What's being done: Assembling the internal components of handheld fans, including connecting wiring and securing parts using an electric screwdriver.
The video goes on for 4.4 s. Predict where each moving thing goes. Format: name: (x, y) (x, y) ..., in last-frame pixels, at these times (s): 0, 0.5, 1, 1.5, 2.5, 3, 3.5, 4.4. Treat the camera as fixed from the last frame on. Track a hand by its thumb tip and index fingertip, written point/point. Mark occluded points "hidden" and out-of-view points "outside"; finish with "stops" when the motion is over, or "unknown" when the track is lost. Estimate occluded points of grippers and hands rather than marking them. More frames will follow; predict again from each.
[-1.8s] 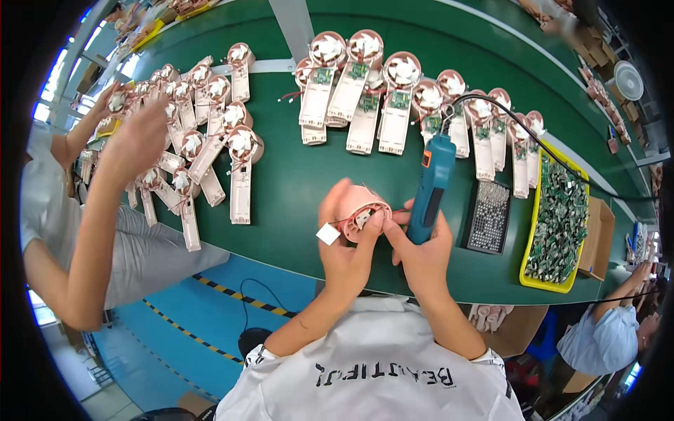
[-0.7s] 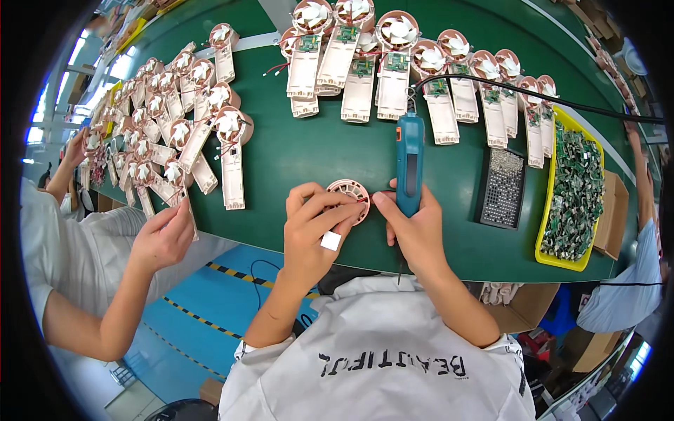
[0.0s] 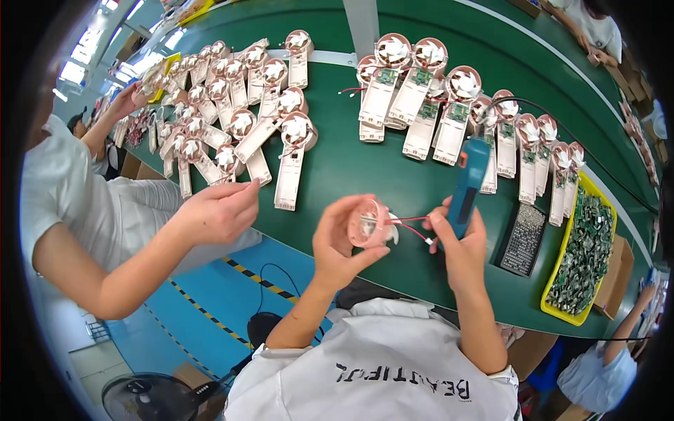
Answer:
teal electric screwdriver: (467, 187) (401, 169) (391, 165) (453, 207) (477, 236) (472, 232) (567, 269) (592, 266)
round pink fan head with wires: (369, 223) (322, 215) (312, 206) hidden hidden hidden hidden hidden
pink handheld fan body: (298, 57) (298, 57) (298, 57) (298, 57) (302, 57) (294, 52) (417, 238) (455, 256)
left hand: (386, 250)/(360, 198) (339, 228)/(311, 194) (292, 213)/(304, 194) (307, 186)/(314, 170) (294, 44)/(288, 45) (275, 46)/(275, 46) (402, 219)/(399, 224) (453, 257)/(452, 250)
right hand: (436, 214)/(444, 202) (368, 208)/(381, 189) (370, 185)/(371, 181) (435, 223)/(432, 215) (453, 253)/(453, 241) (446, 253)/(446, 240) (537, 285)/(546, 274) (572, 276)/(594, 271)

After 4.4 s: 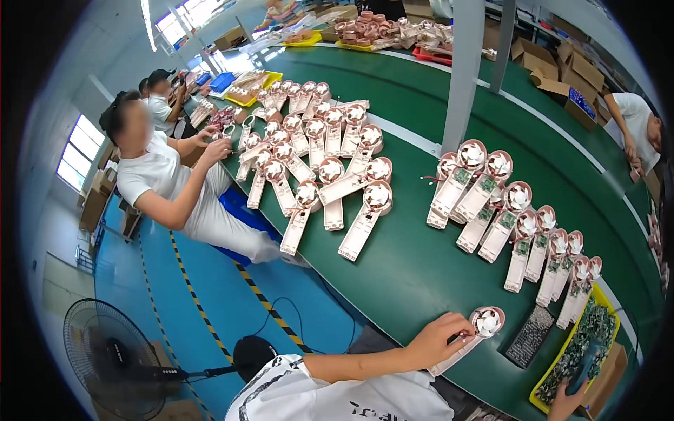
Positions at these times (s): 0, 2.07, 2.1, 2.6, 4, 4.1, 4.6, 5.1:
teal electric screwdriver: (584, 368) (492, 340) (493, 340) (494, 337) (500, 324) (499, 323) (500, 322) (488, 319)
pink handheld fan body: (470, 338) (477, 332) (477, 332) (476, 329) stops
small green circuit board: hidden (469, 346) (470, 347) (469, 345) (467, 336) (466, 336) (465, 335) (460, 334)
left hand: (469, 337)/(470, 331) (464, 349)/(465, 344) (464, 349)/(465, 344) (465, 346)/(465, 342) (459, 329)/(465, 321) (459, 329)/(464, 322) (456, 329)/(462, 323) (446, 340)/(458, 328)
right hand: (564, 376)/(585, 374) (471, 356)/(472, 347) (471, 357)/(471, 348) (471, 355)/(467, 349) (468, 340)/(482, 336) stops

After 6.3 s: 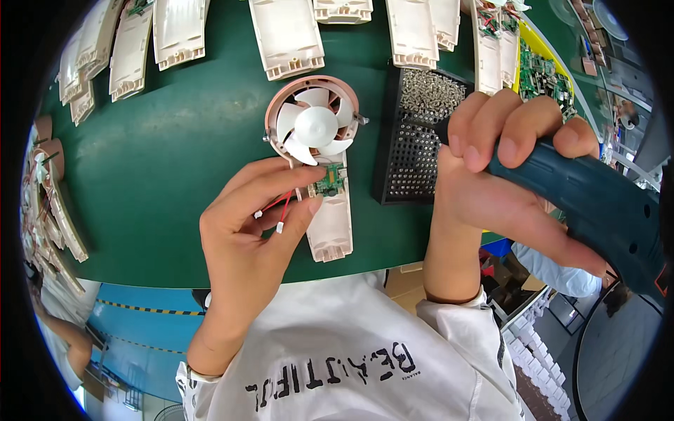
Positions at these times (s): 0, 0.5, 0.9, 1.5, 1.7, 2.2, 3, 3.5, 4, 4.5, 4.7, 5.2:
teal electric screwdriver: (579, 200) (589, 263) (541, 310) (505, 355) (559, 345) (572, 250) (567, 221) (555, 198) (559, 200) (623, 207) (596, 156) (567, 191)
pink handheld fan body: (323, 168) (335, 166) (343, 163) (344, 160) (339, 162) (319, 177) outside outside outside stops
pink handheld fan body: (58, 200) (58, 200) (58, 200) (58, 200) (58, 200) (58, 200) (58, 200) (58, 200) (58, 200) (63, 184) (65, 179) (162, 205)
small green circuit board: (327, 180) (339, 176) (345, 173) (347, 170) (343, 169) (322, 186) outside outside outside stops
left hand: (311, 201)/(315, 172) (319, 195)/(328, 168) (321, 194)/(333, 164) (328, 192)/(336, 159) (323, 193)/(332, 159) (308, 201)/(315, 174) outside outside unknown
right hand: (583, 293)/(584, 138) (584, 354)/(620, 232) (521, 397)/(541, 298) (481, 411)/(487, 335) (539, 405)/(576, 328) (572, 293)/(562, 221) (566, 257)/(544, 189) (557, 238)/(530, 171) (564, 231)/(540, 165) (617, 208)/(605, 162) (568, 169)/(571, 158) (542, 205)/(555, 194)

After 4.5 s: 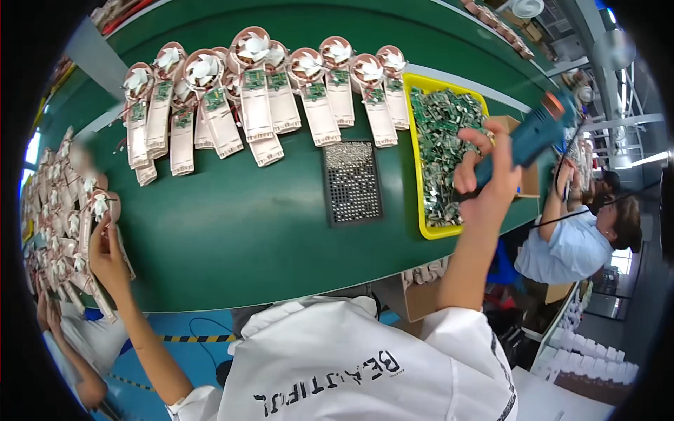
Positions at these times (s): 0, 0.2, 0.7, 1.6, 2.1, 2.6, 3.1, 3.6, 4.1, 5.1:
teal electric screwdriver: (521, 142) (497, 130) (507, 177) (321, 181) (267, 186) (281, 203) (249, 201) (244, 198) (302, 186) (266, 186)
pink handheld fan body: (110, 232) (111, 229) (198, 249) (261, 233) (271, 230) (258, 235) (247, 237) (244, 238) (262, 233) (261, 234)
small green circuit board: hidden hidden hidden (298, 231) (269, 249) (265, 257) (239, 239) (235, 240) (279, 226) (251, 238)
left hand: (109, 225)/(105, 216) (109, 223)/(108, 217) (194, 251)/(194, 249) (238, 234)/(250, 230) (263, 250)/(263, 239) (248, 257)/(253, 235) (234, 245)/(233, 241) (233, 243)/(230, 241) (240, 237)/(240, 229) (237, 240)/(233, 231)
right hand: (512, 146)/(487, 126) (477, 155)/(481, 147) (490, 200)/(499, 186) (309, 221)/(306, 212) (266, 227)/(267, 222) (273, 256)/(273, 230) (247, 254)/(248, 231) (240, 251)/(246, 237) (277, 245)/(286, 218) (258, 237)/(270, 221)

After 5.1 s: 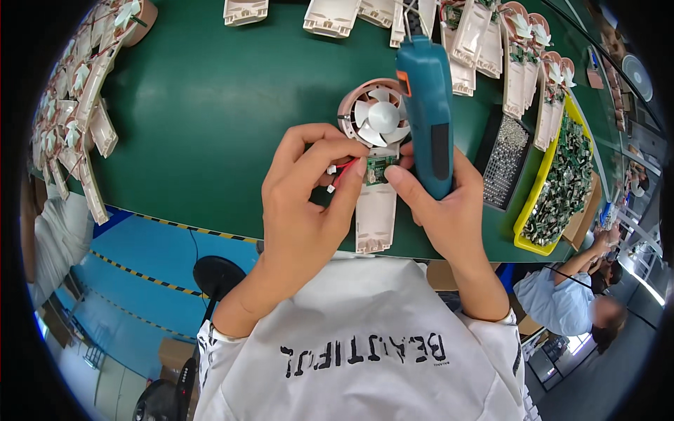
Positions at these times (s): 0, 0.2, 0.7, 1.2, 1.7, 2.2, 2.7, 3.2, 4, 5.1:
teal electric screwdriver: (428, 116) (424, 111) (432, 108) (430, 108) (435, 108) (582, 210) (567, 194) (556, 163) (557, 159) (539, 290)
pink handheld fan body: (376, 162) (371, 160) (370, 160) (370, 160) (370, 157) (371, 151) (388, 146) (390, 149) (382, 153) (393, 150)
small green circuit board: (379, 169) (375, 168) (370, 167) (369, 168) (368, 167) (374, 157) (393, 150) (395, 154) (385, 157) (398, 154)
left hand: (359, 165)/(360, 151) (359, 164)/(359, 148) (357, 160)/(360, 146) (355, 165)/(358, 154) (365, 171)/(376, 150) (371, 175)/(375, 152) (375, 175)/(382, 156) (385, 175)/(387, 159) stops
right hand: (390, 173)/(405, 157) (386, 170)/(400, 159) (387, 164)/(403, 157) (384, 163)/(402, 153) (385, 159)/(406, 149) (612, 268)/(593, 156) (600, 263)/(583, 157) (601, 216)/(561, 121) (597, 206)/(557, 116) (516, 355)/(528, 238)

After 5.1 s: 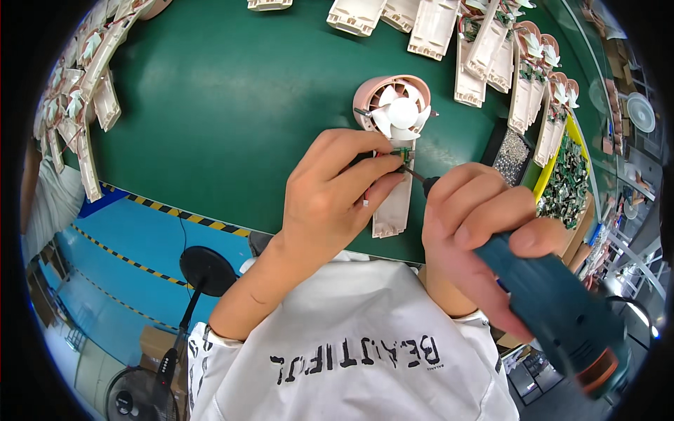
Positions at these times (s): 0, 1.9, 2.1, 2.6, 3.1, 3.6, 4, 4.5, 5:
teal electric screwdriver: (537, 295) (578, 127) (598, 119) (564, 188) (580, 176) (577, 213) (588, 229) (483, 161) (468, 154)
pink handheld fan body: (395, 154) (495, 89) (491, 31) (503, 45) stops
pink handheld fan body: (110, 44) (110, 44) (110, 44) (110, 44) (118, 30) (265, 133) (383, 174) (381, 194) (382, 181)
small green circuit board: (399, 158) (519, 100) (515, 37) (525, 55) (525, 55) (525, 55) (525, 55) (525, 55) hidden
left hand: (390, 178)/(390, 162) (517, 90)/(509, 82) (518, 22)/(506, 17) outside (123, 27)/(123, 25) (238, 129)/(241, 119) (370, 174)/(382, 168) (372, 195)/(381, 185) (379, 190)/(387, 177)
right hand: (510, 358)/(531, 243) (535, 138)/(529, 125) (573, 107)/(566, 107) (541, 183)/(541, 172) (559, 189)/(549, 175) (560, 224)/(566, 220) (561, 229)/(568, 229) (426, 217)/(440, 189) (405, 209)/(431, 170)

